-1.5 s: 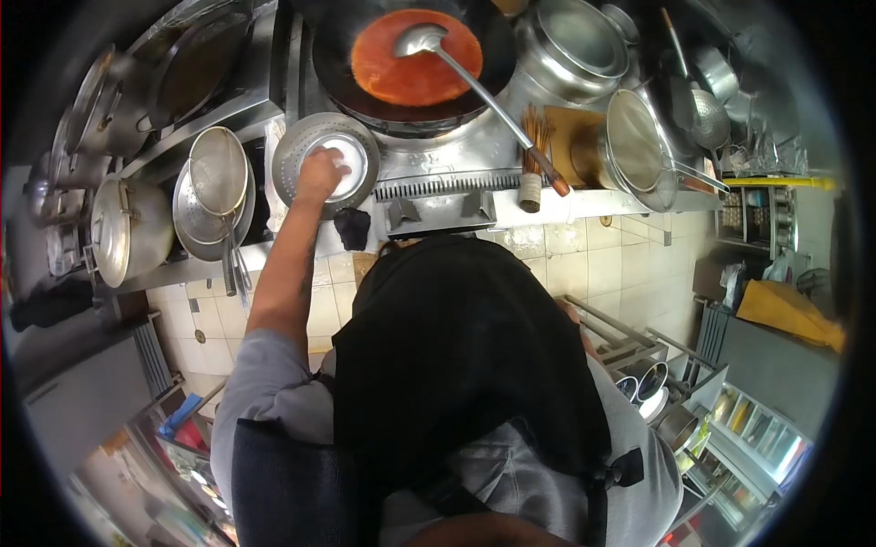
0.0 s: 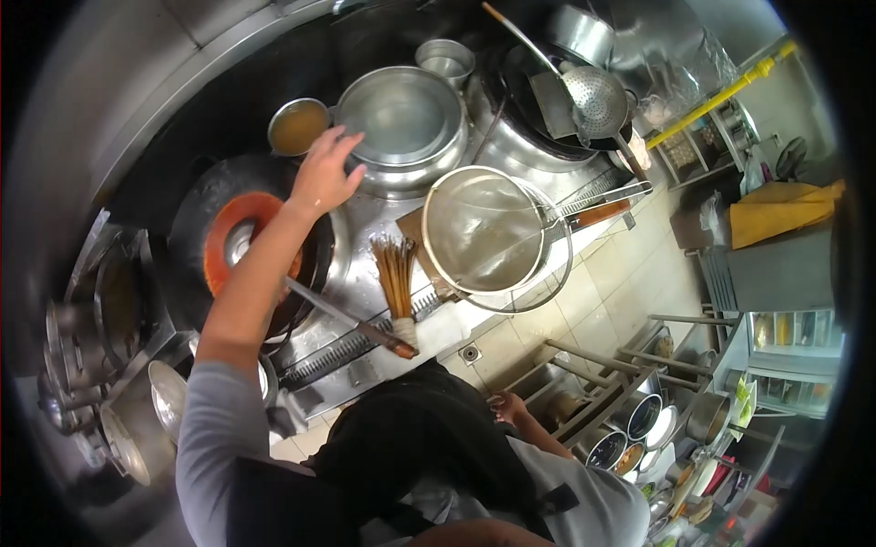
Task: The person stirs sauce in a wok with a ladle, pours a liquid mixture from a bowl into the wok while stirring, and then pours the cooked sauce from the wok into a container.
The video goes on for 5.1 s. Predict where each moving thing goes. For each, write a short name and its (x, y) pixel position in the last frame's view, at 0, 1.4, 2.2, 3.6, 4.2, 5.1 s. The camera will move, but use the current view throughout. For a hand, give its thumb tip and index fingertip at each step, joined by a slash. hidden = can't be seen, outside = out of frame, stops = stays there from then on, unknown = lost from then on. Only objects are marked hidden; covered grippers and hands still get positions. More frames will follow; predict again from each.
long steel ladle with wooden handle: (315, 298) (285, 278) (276, 333) (289, 305) (283, 303) (290, 296)
small steel bowl of white slurry: (236, 387) (236, 387) (246, 370) (174, 321) (170, 300) (164, 306)
left hand: (360, 161)/(358, 130) (205, 382)/(203, 371) (238, 397)/(238, 391) (158, 347)/(161, 344) (155, 326)/(160, 325) (148, 328)/(152, 327)
right hand: (496, 395)/(489, 393) (336, 336)/(312, 301) (281, 385)/(283, 360) (304, 360)/(294, 319) (297, 352)/(293, 315) (314, 342)/(296, 307)

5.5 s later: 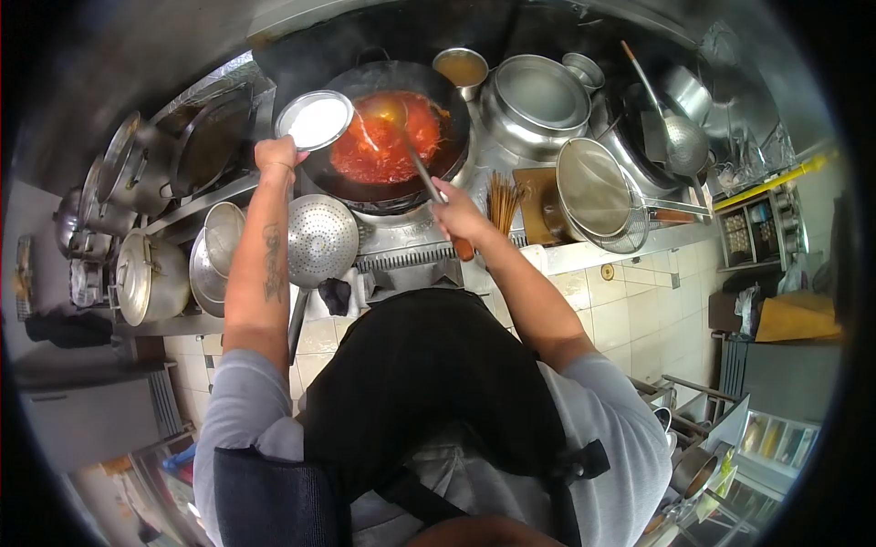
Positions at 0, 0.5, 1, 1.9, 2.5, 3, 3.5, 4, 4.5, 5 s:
long steel ladle with wooden handle: (420, 168) (429, 167) (425, 169) (408, 171) (429, 171) (429, 172) (424, 179) (423, 183) stops
small steel bowl of white slurry: (315, 122) (307, 131) (303, 143) (294, 165) (294, 169) (296, 176) (295, 178) (302, 177) stops
left hand: (288, 136)/(292, 139) (280, 148)/(287, 151) (279, 163)/(285, 165) (271, 183)/(271, 185) (270, 187)/(268, 187) (271, 193)/(271, 196) (271, 197)/(270, 200) (275, 195)/(275, 197) (277, 194)/(277, 196) (277, 198)/(278, 203)
right hand: (434, 206)/(435, 177) (435, 212)/(441, 174) (440, 220)/(442, 178) (427, 211)/(426, 181) (440, 225)/(446, 187) (444, 223)/(440, 184) (438, 230)/(438, 192) (441, 230)/(439, 188) (439, 228)/(439, 191) (434, 237)/(435, 197)

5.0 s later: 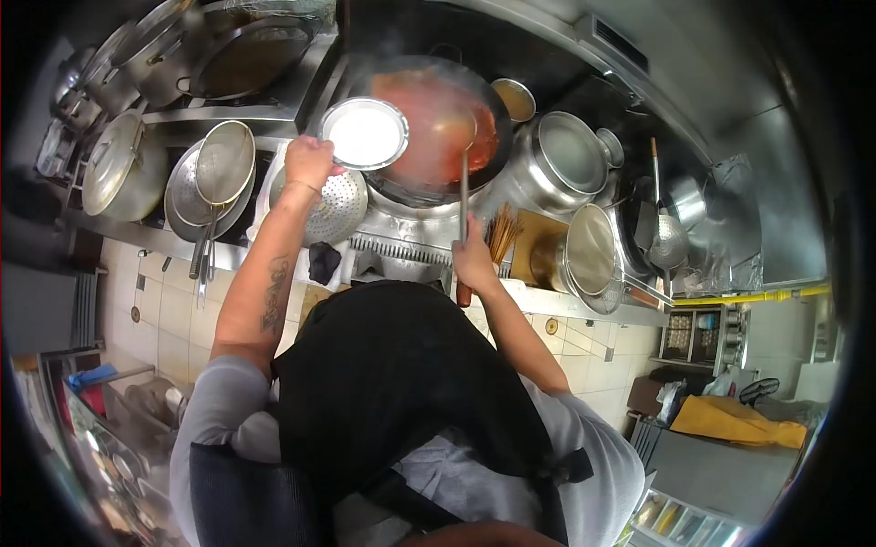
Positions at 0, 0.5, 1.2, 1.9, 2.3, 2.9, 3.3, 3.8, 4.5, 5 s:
long steel ladle with wooden handle: (464, 191) (454, 193) (467, 161) (488, 177) (470, 169) (455, 219) (404, 471) outside outside outside
small steel bowl of white slurry: (364, 134) (363, 136) (368, 143) (378, 148) (363, 150) (362, 195) (382, 292) (411, 385) (419, 455) (394, 485)
left hand: (328, 140)/(326, 145) (326, 142)/(324, 146) (331, 149)/(330, 154) (339, 156)/(338, 159) (326, 149)/(324, 152) (325, 184)/(327, 180) (349, 276)/(346, 277) (383, 368)/(378, 366) (399, 435)/(399, 432) (377, 469)/(377, 467)
right hand: (458, 241)/(471, 206) (458, 234)/(469, 206) (475, 211)/(482, 178) (494, 227)/(506, 195) (463, 228)/(482, 201) (421, 269)/(433, 258) (357, 487)/(365, 475) outside outside outside

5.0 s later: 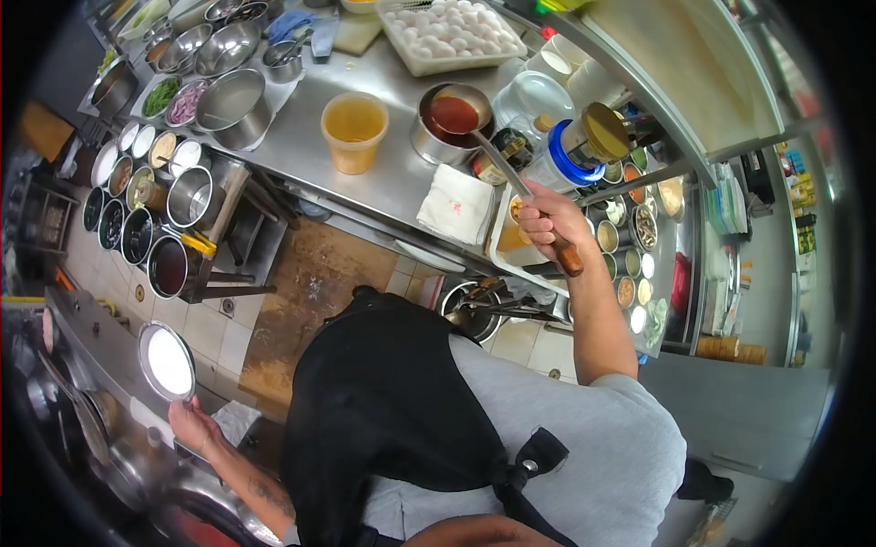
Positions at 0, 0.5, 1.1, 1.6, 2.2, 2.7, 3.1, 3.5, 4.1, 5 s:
long steel ladle with wooden handle: (501, 164) (510, 155) (529, 145) (512, 179) (531, 171) (527, 193) (329, 346) (202, 520) (180, 532) (184, 533)
small steel bowl of white slurry: (167, 361) (169, 344) (186, 351) (209, 407) (223, 431) (233, 446) (260, 491) (289, 536) outside outside
left hand: (174, 395)/(178, 391) (174, 379)/(179, 378) (190, 388)/(196, 390) (218, 440)/(222, 440) (234, 461)/(237, 460) (243, 474)/(243, 473) (274, 511)/(276, 513) outside outside outside
right hand: (529, 197)/(517, 177) (547, 187)/(530, 168) (570, 184)/(550, 160) (546, 201)/(535, 186) (567, 193)/(555, 179) (563, 217)/(546, 197) (422, 391)/(380, 332) (221, 521)/(198, 505) (184, 518)/(175, 524) (177, 519)/(178, 525)

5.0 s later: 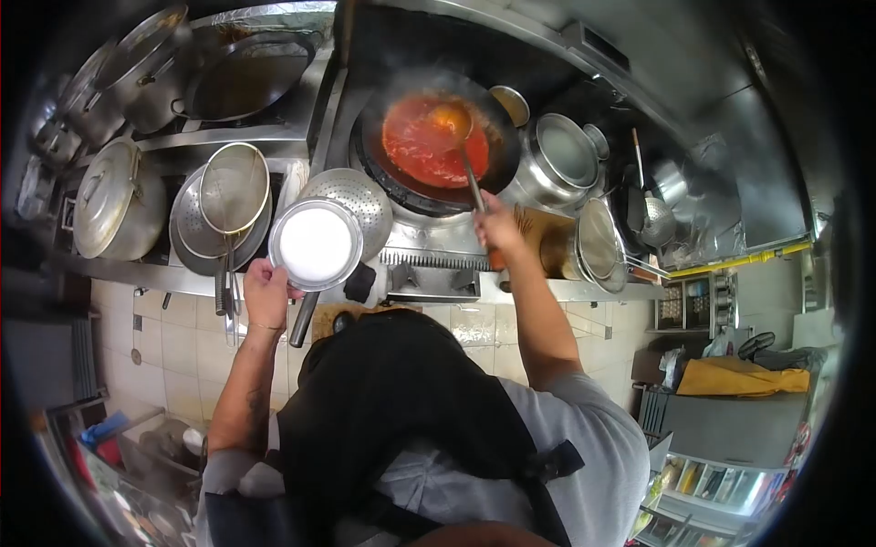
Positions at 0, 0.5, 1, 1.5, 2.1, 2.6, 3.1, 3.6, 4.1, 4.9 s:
long steel ladle with wooden handle: (471, 181) (489, 173) (492, 174) (493, 170) (500, 177) (506, 160) (486, 195) (536, 153) (545, 136) (524, 160)
small steel bowl of white slurry: (316, 243) (349, 224) (357, 223) (351, 222) (351, 223) (351, 228) (351, 235) stops
left hand: (282, 263)/(282, 265) (318, 247)/(318, 251) (330, 245)/(329, 249) (322, 245)/(322, 248) (321, 244)/(321, 248) (322, 250)/(321, 256) (323, 257)/(322, 261) (322, 257)/(321, 262) stops
right hand: (479, 210)/(479, 191) (493, 200)/(490, 184) (498, 208)/(500, 185) (497, 206)/(497, 185) (504, 218)/(508, 188) (512, 193)/(514, 162) (498, 214)/(494, 195) (548, 195)/(545, 166) (557, 179)/(561, 145) (538, 197)/(533, 169)

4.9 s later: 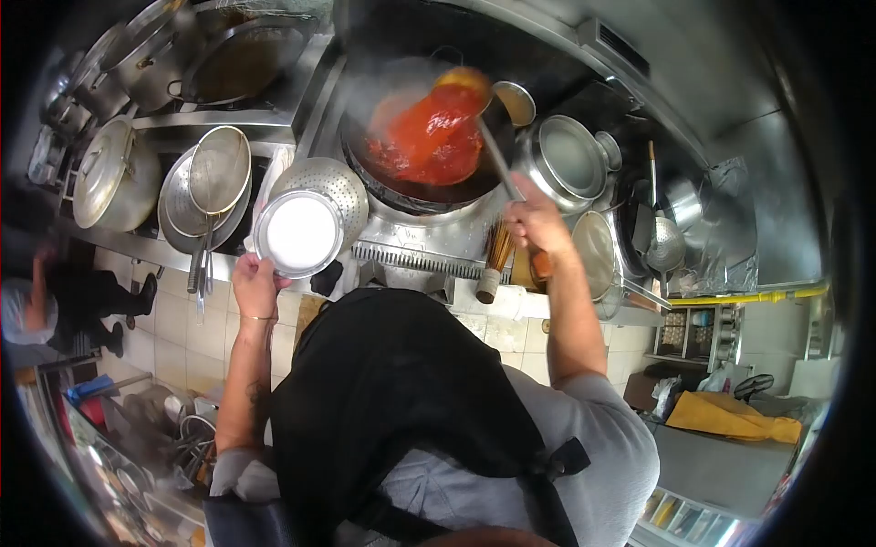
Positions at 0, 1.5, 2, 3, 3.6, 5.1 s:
long steel ladle with wooden handle: (500, 161) (456, 196) (455, 204) (458, 203) (462, 184) (504, 163)
right hand: (510, 205)/(512, 173) (458, 225)/(463, 202) (464, 226)/(470, 203) (467, 230)/(475, 198) (474, 210)/(465, 193) (512, 214)/(514, 179)

